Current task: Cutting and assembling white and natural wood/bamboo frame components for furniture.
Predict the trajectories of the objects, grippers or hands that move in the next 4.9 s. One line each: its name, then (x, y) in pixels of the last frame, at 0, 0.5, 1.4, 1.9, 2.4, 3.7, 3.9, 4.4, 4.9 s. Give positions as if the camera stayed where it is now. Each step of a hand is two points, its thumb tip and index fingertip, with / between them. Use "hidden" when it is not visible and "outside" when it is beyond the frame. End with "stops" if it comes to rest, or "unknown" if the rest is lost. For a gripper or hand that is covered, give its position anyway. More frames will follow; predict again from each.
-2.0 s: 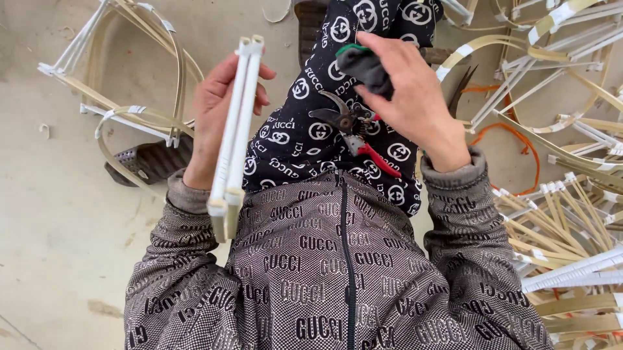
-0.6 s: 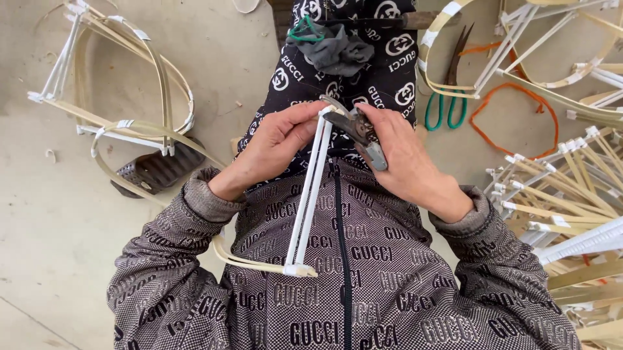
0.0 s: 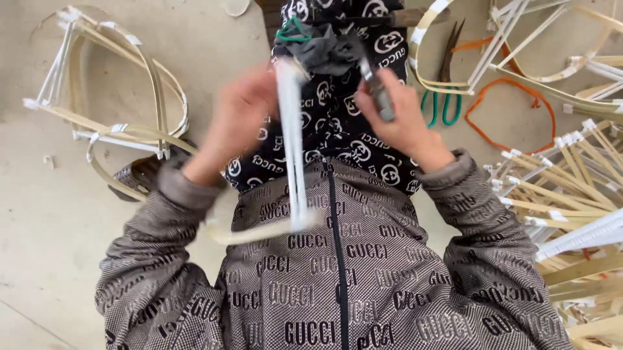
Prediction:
red-handled pruning shears: (373, 86) (375, 58) (338, 134) stops
curved bamboo frame with white crossbars: (287, 160) (310, 134) (311, 158) (336, 171) (274, 61) (386, 74) (428, 49) (426, 58) hidden
left hand: (275, 93)/(288, 77) (268, 207)/(272, 137) (311, 72)/(325, 45) (334, 76)/(348, 45) outside (289, 79)/(276, 35) (323, 119)/(311, 74) (350, 164)/(349, 106) (146, 103)/(120, 79)
right hand: (356, 101)/(361, 85) (330, 89)/(334, 64) (328, 143)/(348, 71) (333, 51)/(361, 39) (376, 94)/(359, 59) (464, 97)/(480, 53) (473, 66)/(477, 31) (426, 66)/(425, 31) outside

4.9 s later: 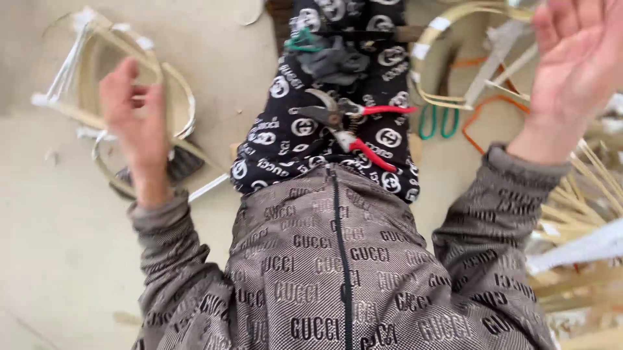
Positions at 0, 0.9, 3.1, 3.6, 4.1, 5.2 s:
curved bamboo frame with white crossbars: (107, 73) (63, 78) outside outside (530, 41) (279, 89)
left hand: (160, 87)/(137, 60) (80, 95)/(61, 74) unknown
right hand: (612, 11)/outside (363, 74)/(351, 53) (357, 67)/(332, 48) (466, 32)/outside (468, 37)/(467, 3) (342, 172)/(340, 121)

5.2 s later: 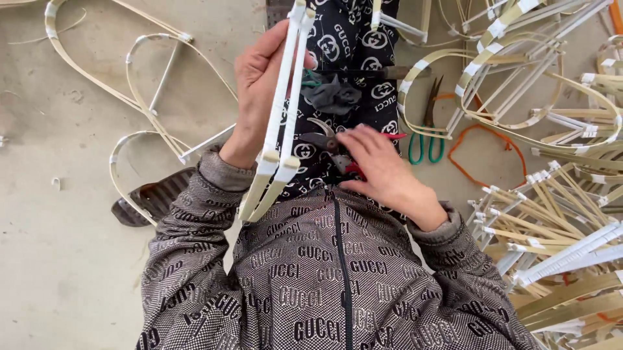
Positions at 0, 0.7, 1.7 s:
red-handled pruning shears: (336, 148) (401, 128) (460, 145)
curved bamboo frame with white crossbars: (280, 112) (312, 211) (307, 210)
left hand: (291, 44)/(298, 19) (326, 126)/(341, 113) (336, 133)/(352, 125)
right hand: (338, 191)/(334, 143) (382, 148)/(384, 124) (396, 155)/(394, 140)

